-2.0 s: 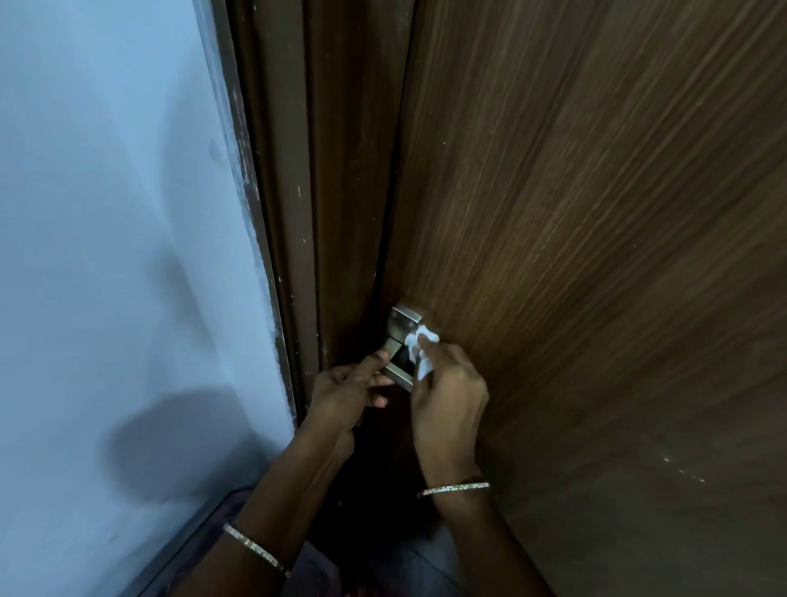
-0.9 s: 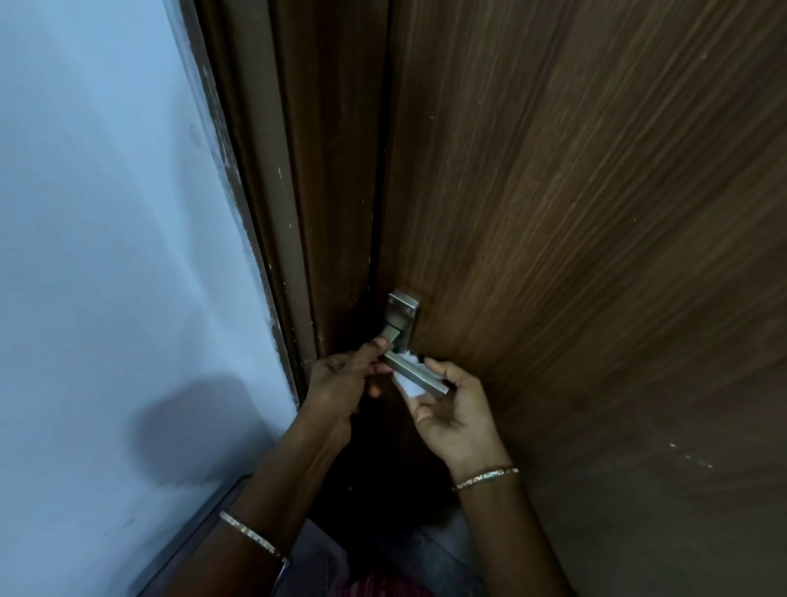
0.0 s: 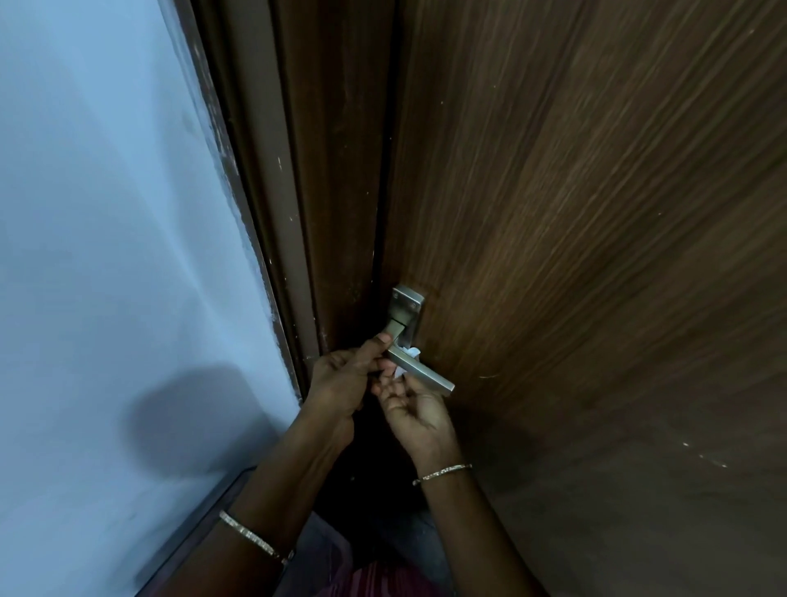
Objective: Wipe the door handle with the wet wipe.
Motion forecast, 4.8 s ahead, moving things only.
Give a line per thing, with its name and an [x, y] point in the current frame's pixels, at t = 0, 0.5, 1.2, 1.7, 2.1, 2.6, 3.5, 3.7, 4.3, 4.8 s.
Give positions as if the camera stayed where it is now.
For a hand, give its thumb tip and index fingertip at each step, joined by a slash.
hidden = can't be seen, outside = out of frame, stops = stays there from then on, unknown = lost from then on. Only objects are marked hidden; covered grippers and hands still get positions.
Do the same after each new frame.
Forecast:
white wet wipe: [406, 361] [422, 347] [416, 347] [415, 341] [408, 368] [412, 380] [463, 397] [459, 403] [425, 389] [413, 383]
left hand: [392, 337]/[395, 362] [390, 333]/[397, 358] [388, 333]/[391, 357] [386, 336]/[389, 354] [389, 334]/[389, 356] [388, 336]/[389, 359] [384, 332]/[384, 354] [383, 335]/[383, 355] [427, 395]/[418, 377] [418, 381]/[411, 375]
right hand: [392, 369]/[396, 355] [414, 344]/[412, 343] [412, 356]/[404, 351] [411, 352]/[408, 343] [417, 381]/[407, 367] [426, 391]/[415, 371] [448, 408]/[447, 383] [443, 414]/[443, 387] [420, 398]/[425, 375] [446, 393]/[441, 375]

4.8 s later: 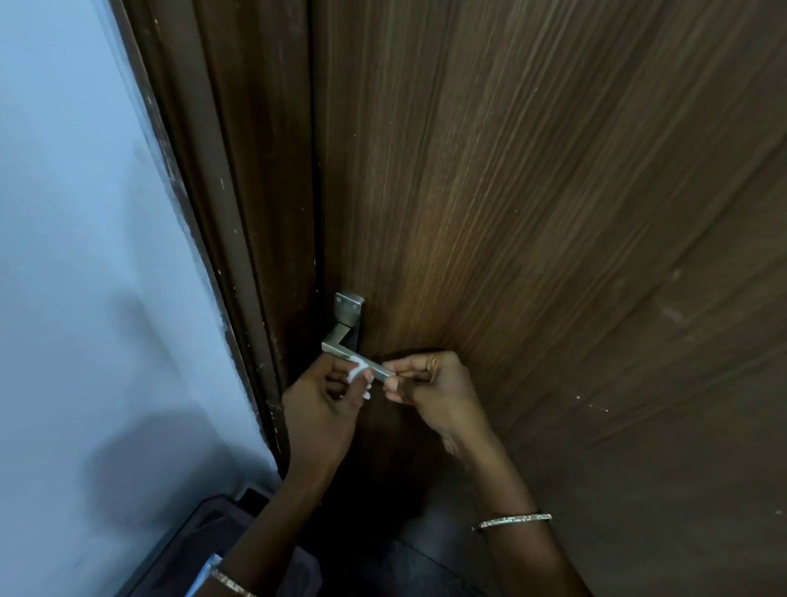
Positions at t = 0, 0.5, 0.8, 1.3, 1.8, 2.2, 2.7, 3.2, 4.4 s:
white wet wipe: [360, 374] [348, 370] [325, 351] [317, 349] [328, 351] [321, 329] [339, 326] [332, 316] [336, 306]
left hand: [364, 371]/[358, 367] [349, 366]/[350, 362] [330, 351]/[327, 347] [318, 353]/[318, 346] [334, 357]/[336, 346] [323, 357]/[332, 342] [326, 363]/[340, 341] [327, 344]/[337, 325] [337, 321]/[340, 308]
right hand: [389, 380]/[385, 365] [400, 383]/[388, 369] [399, 381]/[388, 368] [395, 382]/[386, 369] [392, 382]/[386, 366] [395, 384]/[384, 367] [393, 387]/[385, 368] [387, 390]/[385, 366] [384, 397]/[385, 369]

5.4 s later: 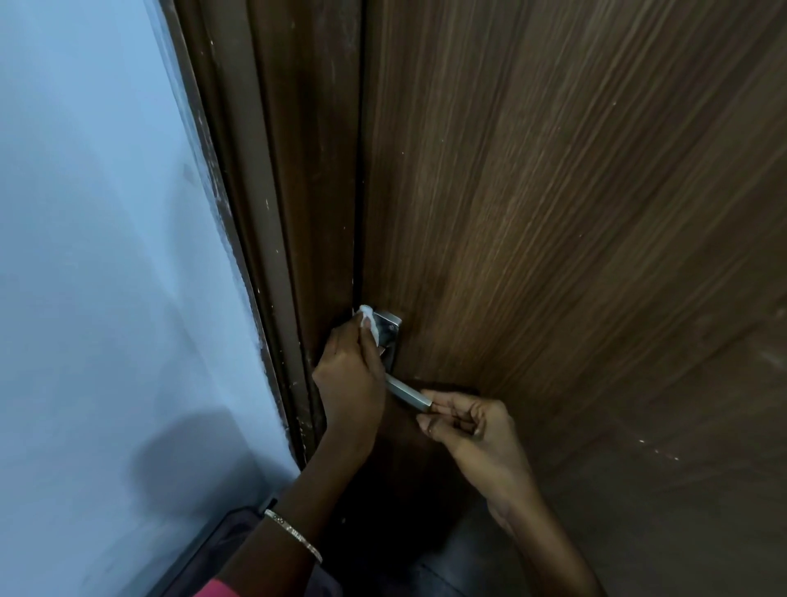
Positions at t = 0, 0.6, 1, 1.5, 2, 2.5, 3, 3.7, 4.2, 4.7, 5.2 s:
white wet wipe: [369, 322] [362, 342] [364, 350] [367, 359] [370, 382] [393, 381] [364, 364] [365, 340] [378, 386] [424, 409] [409, 393]
left hand: [364, 327]/[365, 321] [351, 341]/[368, 359] [374, 383]/[376, 372] [365, 373]/[362, 357] [372, 385]/[365, 376] [389, 390]/[387, 379] [359, 382]/[359, 366] [355, 352]/[366, 332] [391, 394]/[393, 385] [409, 431]/[428, 423] [361, 413]/[375, 400]
right hand: [421, 422]/[420, 393] [421, 420]/[419, 396] [423, 422]/[420, 396] [427, 421]/[422, 397] [423, 423]/[421, 397] [426, 419]/[421, 396] [429, 418]/[424, 395] [426, 420]/[423, 394] [423, 420]/[421, 395] [431, 416]/[424, 401] [404, 391]/[399, 379]

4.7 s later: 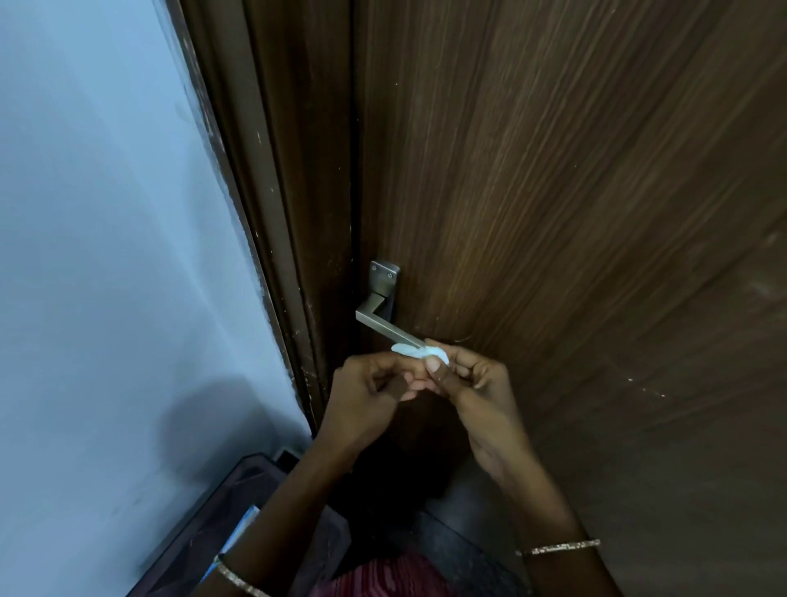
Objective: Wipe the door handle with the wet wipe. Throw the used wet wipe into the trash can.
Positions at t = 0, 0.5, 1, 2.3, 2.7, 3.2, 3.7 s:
white wet wipe: [421, 353] [406, 337] [396, 338] [409, 403] outside outside outside
left hand: [407, 374]/[424, 366] [361, 359]/[374, 346] [365, 349]/[374, 336] [366, 394]/[375, 382] outside/[350, 570] outside outside
right hand: [428, 358]/[421, 345] [401, 335]/[397, 325] [402, 352]/[395, 334] [408, 393]/[408, 382] outside/[362, 583] outside outside

